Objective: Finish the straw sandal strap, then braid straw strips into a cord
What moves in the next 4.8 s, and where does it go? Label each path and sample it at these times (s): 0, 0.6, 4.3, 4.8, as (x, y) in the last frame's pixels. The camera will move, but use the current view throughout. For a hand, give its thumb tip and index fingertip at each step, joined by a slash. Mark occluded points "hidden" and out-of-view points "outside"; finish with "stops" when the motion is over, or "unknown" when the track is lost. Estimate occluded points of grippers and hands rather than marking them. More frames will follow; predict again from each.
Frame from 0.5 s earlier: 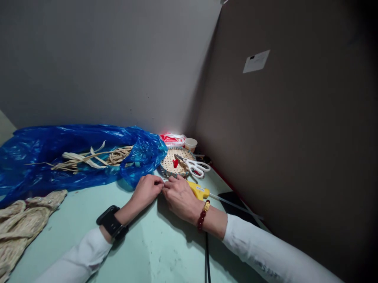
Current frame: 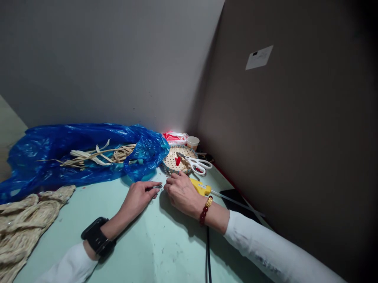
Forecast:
right hand: (168, 192)/(169, 194) (168, 195)/(168, 196) (210, 205)/(210, 210) (194, 196)/(192, 201)

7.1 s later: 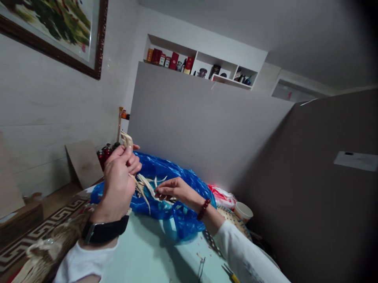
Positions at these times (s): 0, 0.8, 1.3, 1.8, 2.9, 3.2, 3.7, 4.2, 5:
wide pale straw strip: (145, 184) (170, 173) (193, 199) (209, 224) outside outside outside outside outside
narrow forked straw strip: (128, 144) (139, 181) (161, 189) (182, 190) (188, 211) (159, 241) (156, 241) stops
left hand: (138, 145)/(139, 149) (153, 154)/(154, 157) (193, 179)/(183, 167) (214, 199)/(211, 184) (205, 225)/(193, 225) (186, 230)/(183, 224) outside outside outside
right hand: (157, 189)/(157, 194) (175, 180)/(174, 185) (201, 218)/(202, 229) (208, 214)/(206, 212) (332, 264)/(322, 265) (278, 274)/(270, 275) outside outside outside

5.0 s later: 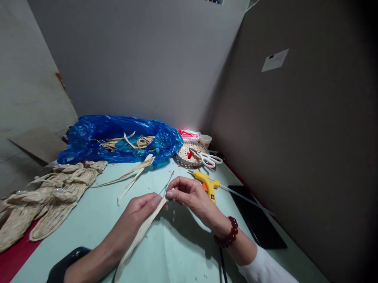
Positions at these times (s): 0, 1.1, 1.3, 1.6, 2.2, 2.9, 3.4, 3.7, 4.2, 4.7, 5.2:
pink binder clip with cord loop: hidden (155, 204) (156, 203) (155, 205) (157, 202) (159, 190) (158, 192) (157, 193) (156, 206) (155, 212) (161, 208)
wide pale straw strip: (144, 228) hidden hidden (120, 246) (119, 249) (147, 193) (149, 192) (150, 193) (150, 208) (135, 239) (152, 256)
right hand: (166, 193)/(169, 195) (155, 222)/(163, 225) (159, 210)/(165, 222) (162, 192)/(159, 191) (162, 206)/(157, 203) (162, 197)/(161, 193) (166, 194)/(163, 196) (167, 195)/(162, 196) (161, 202)/(160, 198) (164, 200)/(162, 193) (157, 218)/(163, 217)

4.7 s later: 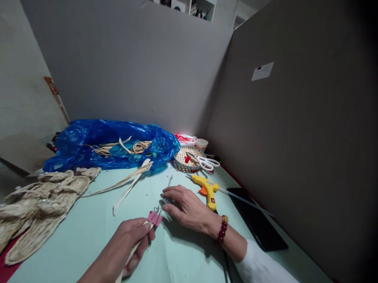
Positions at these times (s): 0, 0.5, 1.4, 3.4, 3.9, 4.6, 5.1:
pink binder clip with cord loop: (155, 219) (161, 214) (161, 214) (161, 191) (168, 196) (172, 194) (172, 194)
wide pale straw strip: (133, 250) (154, 267) (160, 266) (152, 237) (165, 247) (169, 247) (164, 242)
left hand: (155, 217)/(153, 237) (166, 234)/(172, 229) (163, 218)/(160, 219) (169, 189)/(167, 190) (168, 200)/(169, 206) (177, 212)/(170, 213) (175, 214)/(169, 210)
right hand: (164, 205)/(161, 198) (158, 225)/(164, 223) (161, 247)/(163, 227) (162, 183)/(163, 175) (168, 200)/(169, 206) (173, 212)/(175, 204) (174, 215)/(177, 208)

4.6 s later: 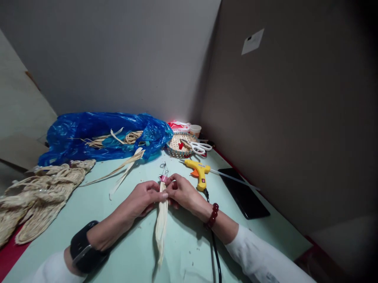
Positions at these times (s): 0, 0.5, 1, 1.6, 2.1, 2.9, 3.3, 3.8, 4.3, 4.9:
wide pale straw strip: (161, 222) (156, 219) (159, 222) (161, 218) (162, 224) (160, 222) (159, 221) (155, 216) (161, 224) (164, 217)
left hand: (168, 193)/(162, 195) (165, 195)/(161, 192) (161, 194)/(158, 193) (163, 195)/(162, 195) (164, 193)/(162, 195) (163, 200)/(158, 197) (159, 193)/(152, 200) (145, 214)/(137, 232) (160, 189)/(157, 193) (166, 186)/(155, 195)
right hand: (165, 194)/(167, 187) (165, 196)/(168, 190) (167, 203)/(162, 197) (158, 203)/(163, 198) (161, 201)/(165, 197) (166, 203)/(166, 195) (171, 205)/(167, 196) (171, 207)/(166, 197) (165, 207)/(165, 197) (167, 201)/(168, 201)

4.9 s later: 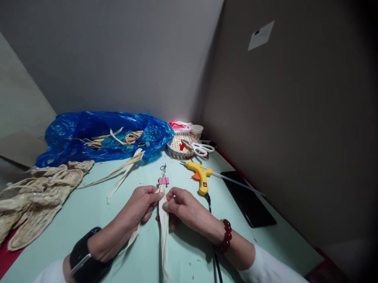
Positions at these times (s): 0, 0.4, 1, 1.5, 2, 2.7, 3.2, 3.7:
wide pale straw strip: (164, 224) (166, 222) (166, 221) (167, 221) (168, 220) (167, 221) (157, 216) (169, 221)
left hand: (166, 190)/(154, 200) (166, 194)/(155, 201) (168, 199)/(157, 202) (171, 199)/(161, 202) (167, 201)/(163, 202) (169, 197)/(163, 205) (168, 202)/(165, 203) (168, 204)/(164, 205)
right hand: (167, 207)/(168, 207) (170, 199)/(173, 207) (172, 202)/(173, 204) (173, 200)/(175, 205) (172, 202)/(175, 205) (170, 203)/(173, 204) (174, 196)/(176, 197) (165, 219)/(169, 228)

